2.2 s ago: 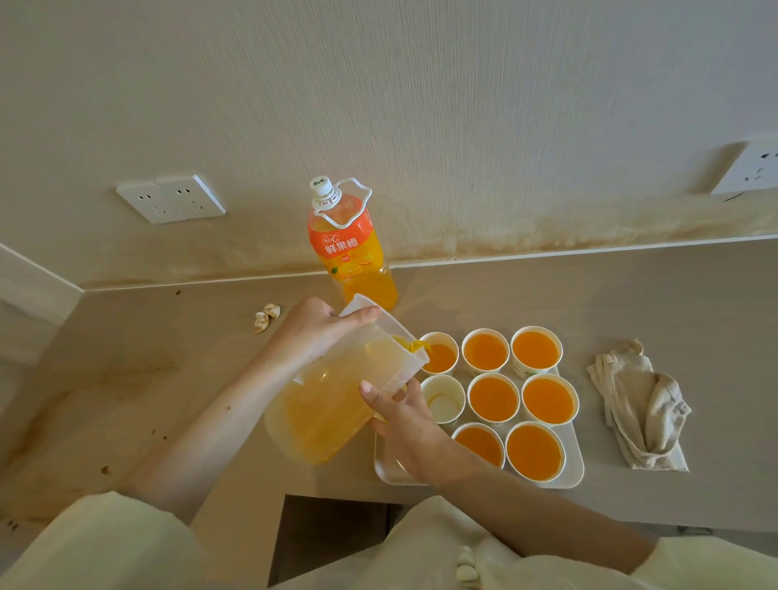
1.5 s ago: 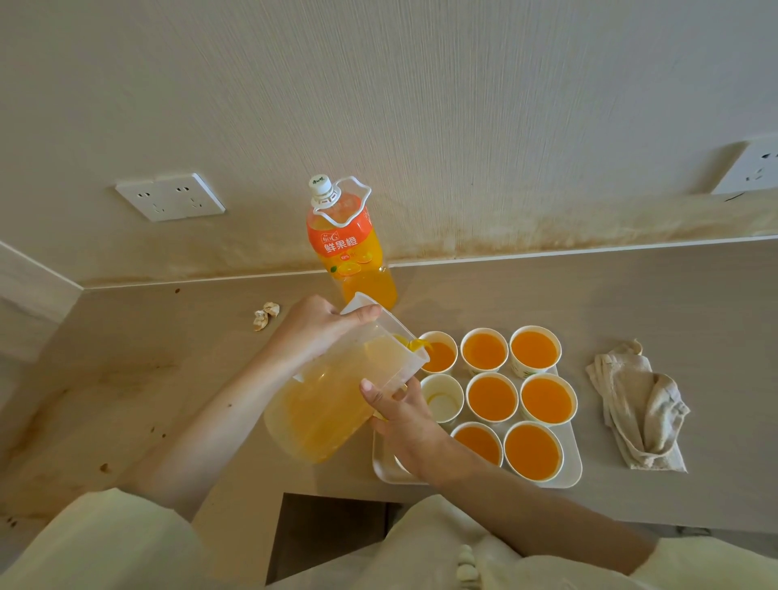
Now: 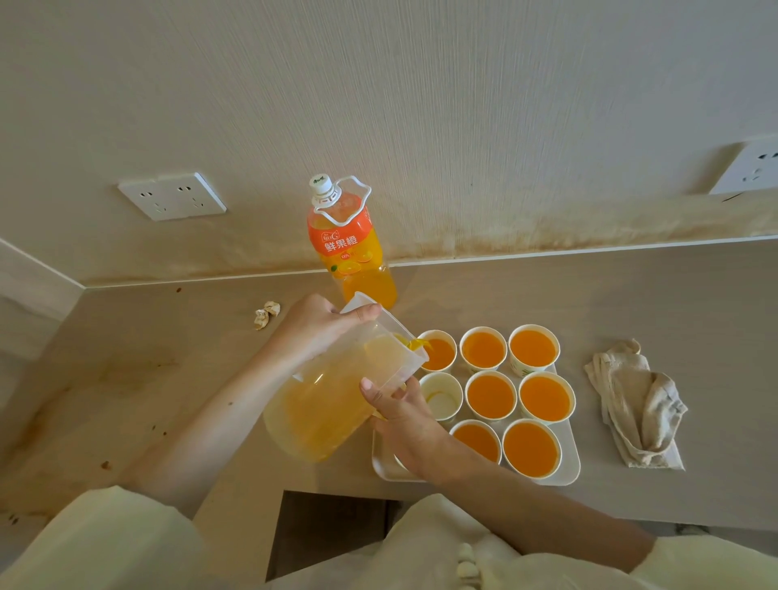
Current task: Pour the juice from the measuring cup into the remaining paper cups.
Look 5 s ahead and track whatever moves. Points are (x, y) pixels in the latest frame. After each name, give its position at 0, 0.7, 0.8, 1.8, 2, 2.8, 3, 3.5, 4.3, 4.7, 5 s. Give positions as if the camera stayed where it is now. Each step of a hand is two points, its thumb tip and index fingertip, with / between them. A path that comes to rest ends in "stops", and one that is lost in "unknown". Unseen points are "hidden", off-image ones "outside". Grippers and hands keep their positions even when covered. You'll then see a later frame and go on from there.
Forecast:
translucent plastic measuring cup: (344, 380) (340, 379) (340, 379) (341, 380) (342, 381) (346, 388) (346, 407) (344, 445) (352, 435) stops
left hand: (381, 303)/(328, 330) (381, 302)/(327, 330) (381, 303)/(327, 330) (381, 303)/(328, 329) (378, 303)/(326, 330) (343, 333)/(287, 359) (336, 354)/(284, 383) (365, 384)/(300, 411) (384, 370)/(321, 391) (388, 371)/(329, 392) (391, 369)/(332, 391)
right hand: (352, 385)/(374, 360) (349, 385)/(375, 360) (349, 385)/(376, 361) (352, 387)/(376, 359) (349, 388)/(376, 361) (339, 410)/(391, 358) (336, 432)/(390, 375) (345, 458)/(383, 411) (355, 442)/(382, 407) (365, 443)/(385, 408) (363, 441)/(385, 409)

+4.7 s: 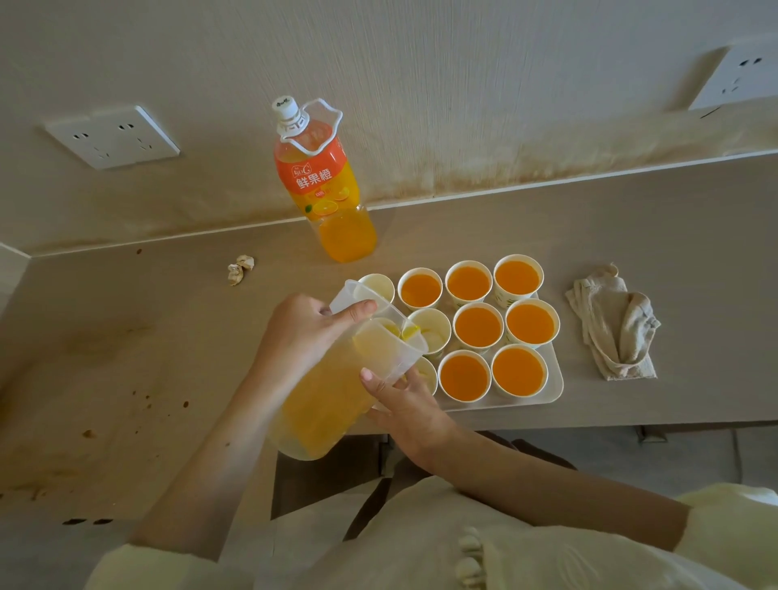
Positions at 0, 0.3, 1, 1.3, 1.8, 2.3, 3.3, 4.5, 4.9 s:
right hand: (359, 376)/(375, 344) (357, 373)/(375, 345) (359, 374)/(376, 345) (359, 373)/(373, 345) (365, 372)/(373, 343) (361, 372)/(366, 341) (360, 369)/(367, 342) (359, 370)/(362, 338) (356, 371)/(359, 340)

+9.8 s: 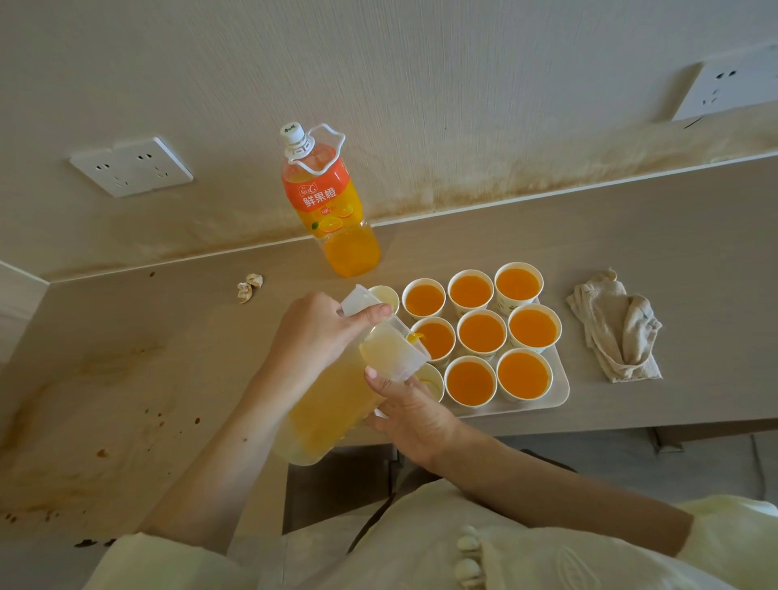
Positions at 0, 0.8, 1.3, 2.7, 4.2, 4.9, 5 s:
translucent plastic measuring cup: (348, 375) (350, 374) (351, 413) (365, 455) (362, 461) (356, 465) (356, 465)
left hand: (392, 305)/(331, 330) (378, 321)/(314, 347) (355, 372)/(300, 423) (387, 378)/(331, 424) (389, 379)/(340, 429) (383, 384)/(332, 435) (383, 384)/(332, 435)
right hand: (364, 373)/(363, 348) (353, 383)/(376, 345) (348, 441)/(385, 368) (379, 460)/(379, 422) (370, 467)/(374, 425) (373, 478)/(365, 429) (375, 476)/(366, 428)

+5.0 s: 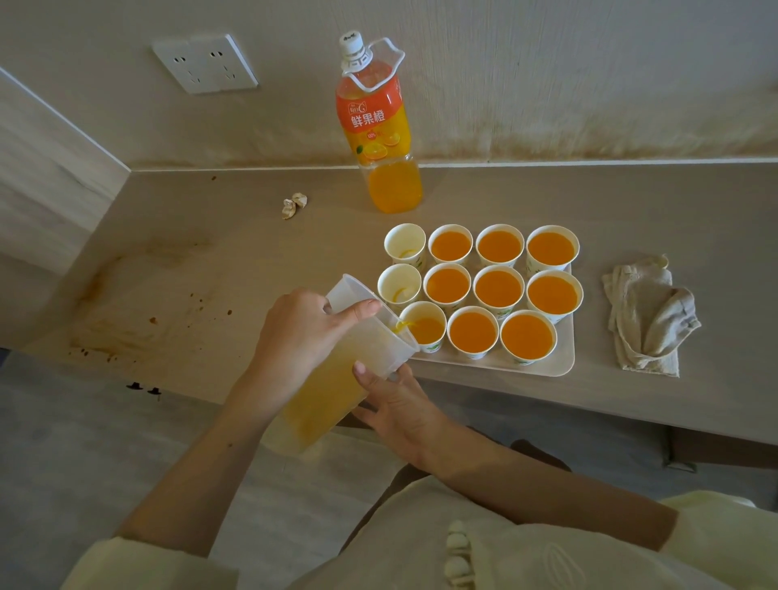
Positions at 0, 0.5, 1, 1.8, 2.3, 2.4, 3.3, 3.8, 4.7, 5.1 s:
left hand: (378, 300)/(321, 329) (382, 295)/(326, 325) (387, 295)/(328, 322) (393, 295)/(331, 319) (391, 295)/(330, 320) (393, 294)/(330, 320) (392, 293)/(329, 316) (393, 292)/(332, 317) stops

